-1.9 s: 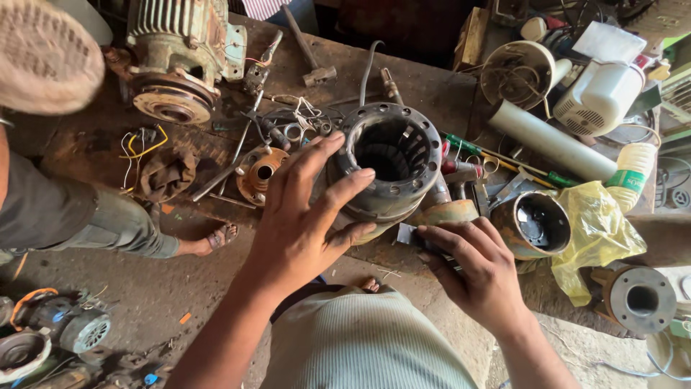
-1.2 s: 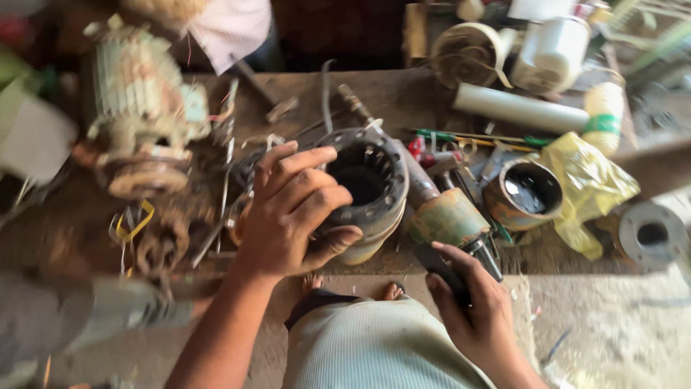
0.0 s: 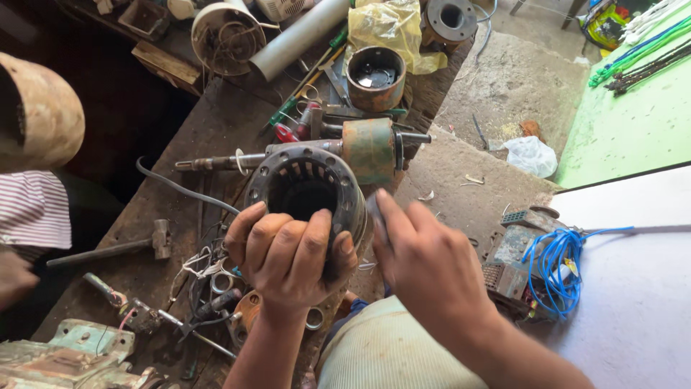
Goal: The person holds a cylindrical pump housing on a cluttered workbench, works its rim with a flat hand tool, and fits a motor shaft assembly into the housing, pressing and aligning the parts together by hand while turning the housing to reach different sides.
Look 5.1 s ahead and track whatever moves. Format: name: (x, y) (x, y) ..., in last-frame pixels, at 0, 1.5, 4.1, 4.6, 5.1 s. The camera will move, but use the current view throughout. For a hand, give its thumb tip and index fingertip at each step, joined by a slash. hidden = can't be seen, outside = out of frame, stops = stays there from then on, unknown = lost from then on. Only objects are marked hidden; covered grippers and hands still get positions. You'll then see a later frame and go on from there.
cylindrical metal pump housing: (308, 205) (317, 217) stops
flat dark abrasive strip: (379, 221) (324, 334) hidden hidden outside
red-handled pliers: hidden outside outside outside (392, 295)
left hand: (343, 229)/(327, 216) (327, 319)/(324, 314) outside outside outside
right hand: (377, 234)/(384, 199) (376, 239)/(363, 236) (392, 293)/(386, 258) (371, 350)/(338, 327) (403, 291)/(387, 282)

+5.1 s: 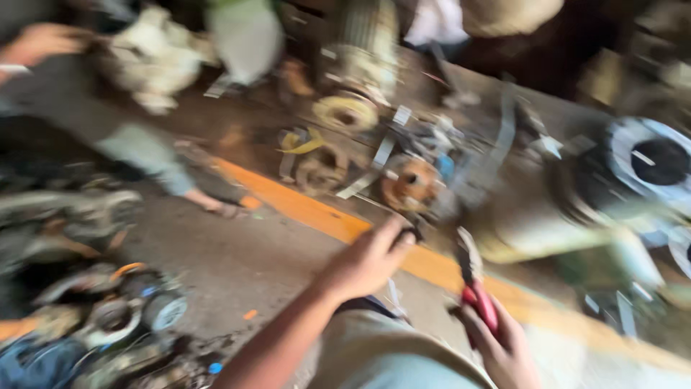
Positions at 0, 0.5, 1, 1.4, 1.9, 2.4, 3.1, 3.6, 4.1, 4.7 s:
flat dark abrasive strip: (408, 233) (454, 261) (469, 257) (446, 253) (445, 256) (448, 255) (417, 261) (371, 244) (413, 231) (526, 292)
red-handled pliers: (475, 287) (489, 308) (490, 296) (468, 287) (465, 289) (467, 285) (454, 266) (459, 183) (458, 170) (458, 170)
left hand: (413, 236)/(406, 229) (466, 260)/(462, 259) (485, 268)/(464, 250) (475, 257)/(445, 251) (480, 261)/(445, 253) (481, 259)/(445, 258) (433, 256)/(434, 252) (380, 251)/(382, 244) (399, 230)/(405, 216) (527, 251)/(552, 248)
right hand: (467, 304)/(464, 289) (477, 334)/(481, 321) (471, 298)/(487, 304) (462, 292)/(474, 291) (459, 288)/(470, 289) (463, 285)/(473, 286) (437, 281)/(442, 274) (443, 190)/(441, 188) (437, 214)/(436, 203) (511, 287)/(533, 266)

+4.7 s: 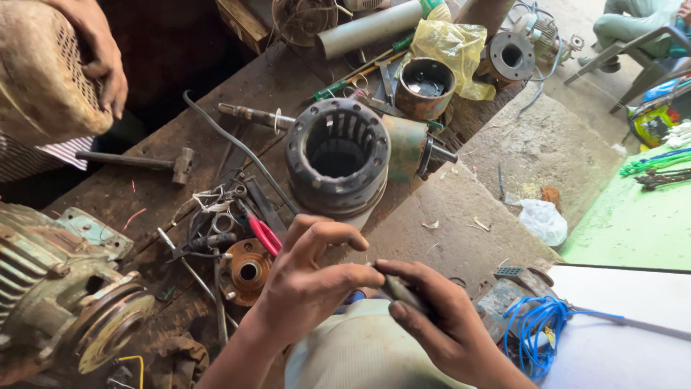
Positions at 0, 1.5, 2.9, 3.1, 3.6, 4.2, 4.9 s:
cylindrical metal pump housing: (338, 164) (323, 173) (324, 173) (324, 170) (326, 172) (327, 175) (347, 170)
flat dark abrasive strip: (403, 294) (388, 206) (391, 196) (393, 189) (396, 196) (396, 200) (406, 213)
left hand: (369, 282)/(376, 274) (339, 197)/(335, 190) (337, 194)/(335, 186) (341, 193)/(338, 184) (338, 191)/(336, 184) (341, 191)/(339, 182) (357, 192)/(350, 179)
right hand: (394, 306)/(383, 267) (380, 217)/(404, 189) (383, 213)/(406, 186) (386, 206)/(407, 178) (390, 198)/(406, 167) (390, 200)/(405, 169) (397, 210)/(410, 181)

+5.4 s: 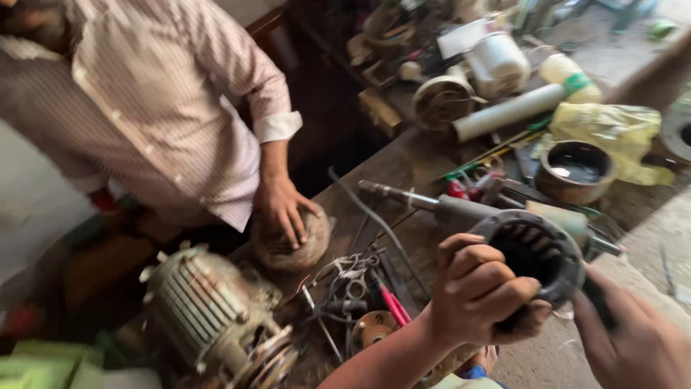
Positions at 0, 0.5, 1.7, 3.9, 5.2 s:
cylindrical metal pump housing: (521, 265) (524, 264) (544, 259) (560, 229) (534, 252)
flat dark abrasive strip: (597, 303) (571, 278) (567, 283) hidden (579, 268)
left hand: (544, 299)/(532, 288) (534, 295)/(526, 283) (534, 293)/(515, 284) (516, 282)/(477, 262) (516, 312)/(473, 277)
right hand: (572, 298)/(584, 273) (556, 283)/(559, 249) (567, 299)/(570, 257) (542, 237)/(501, 210) (606, 284)/(570, 257)

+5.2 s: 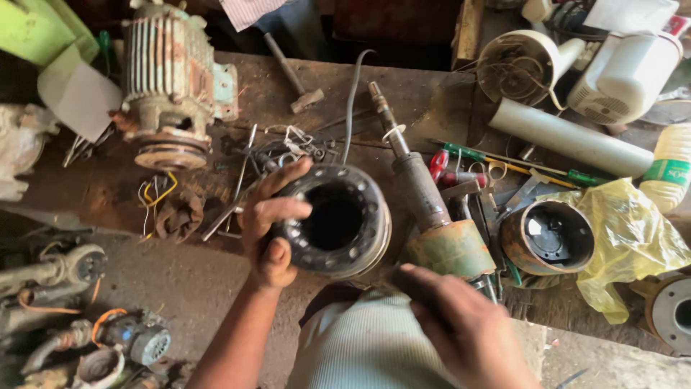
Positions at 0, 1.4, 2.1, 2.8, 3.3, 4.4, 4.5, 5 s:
cylindrical metal pump housing: (333, 221) (362, 213) (366, 216) (349, 226) (326, 219) (374, 234) stops
flat dark abrasive strip: (412, 286) (329, 275) (322, 267) (290, 265) (297, 254) (298, 240) (292, 242) (292, 233)
left hand: (278, 246)/(300, 205) (357, 275)/(311, 191) (352, 277)/(315, 189) (325, 278)/(307, 188) (290, 251)/(276, 240) (332, 276)/(332, 180) stops
right hand: (417, 314)/(413, 273) (354, 296)/(324, 269) (339, 293)/(317, 260) (302, 303)/(287, 276) (298, 288)/(285, 261) (297, 279)/(292, 238) (294, 272)/(291, 234) (295, 272)/(294, 230)

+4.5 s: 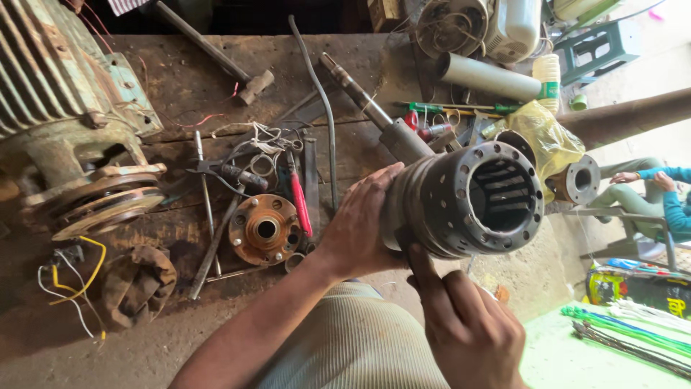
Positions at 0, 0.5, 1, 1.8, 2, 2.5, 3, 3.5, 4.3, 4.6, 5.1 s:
cylindrical metal pump housing: (459, 203) (460, 202) (462, 198) (459, 198) (460, 199) (458, 204) (457, 201) (451, 195) (438, 187) (438, 187) (432, 184)
flat dark abrasive strip: (408, 242) (398, 234) (392, 221) (393, 216) (391, 223) (392, 231) (408, 244) (411, 240) (440, 255) (451, 260) (446, 258)
left hand: (417, 258)/(393, 165) (415, 257)/(395, 166) (415, 252)/(395, 163) (411, 253)/(395, 165) (414, 252)/(394, 166) (413, 252)/(394, 167) (413, 261)/(394, 165) (415, 256)/(389, 168) (421, 249)/(372, 194) (427, 249)/(372, 202) (416, 247)/(367, 200)
right hand: (418, 270)/(415, 234) (418, 269)/(411, 228) (420, 274)/(410, 232) (417, 267)/(410, 225) (416, 264)/(408, 222) (415, 266)/(408, 221) (443, 288)/(422, 251) (458, 282)/(426, 249) (490, 261)/(454, 251) (489, 258)/(457, 255) (481, 264)/(445, 265)

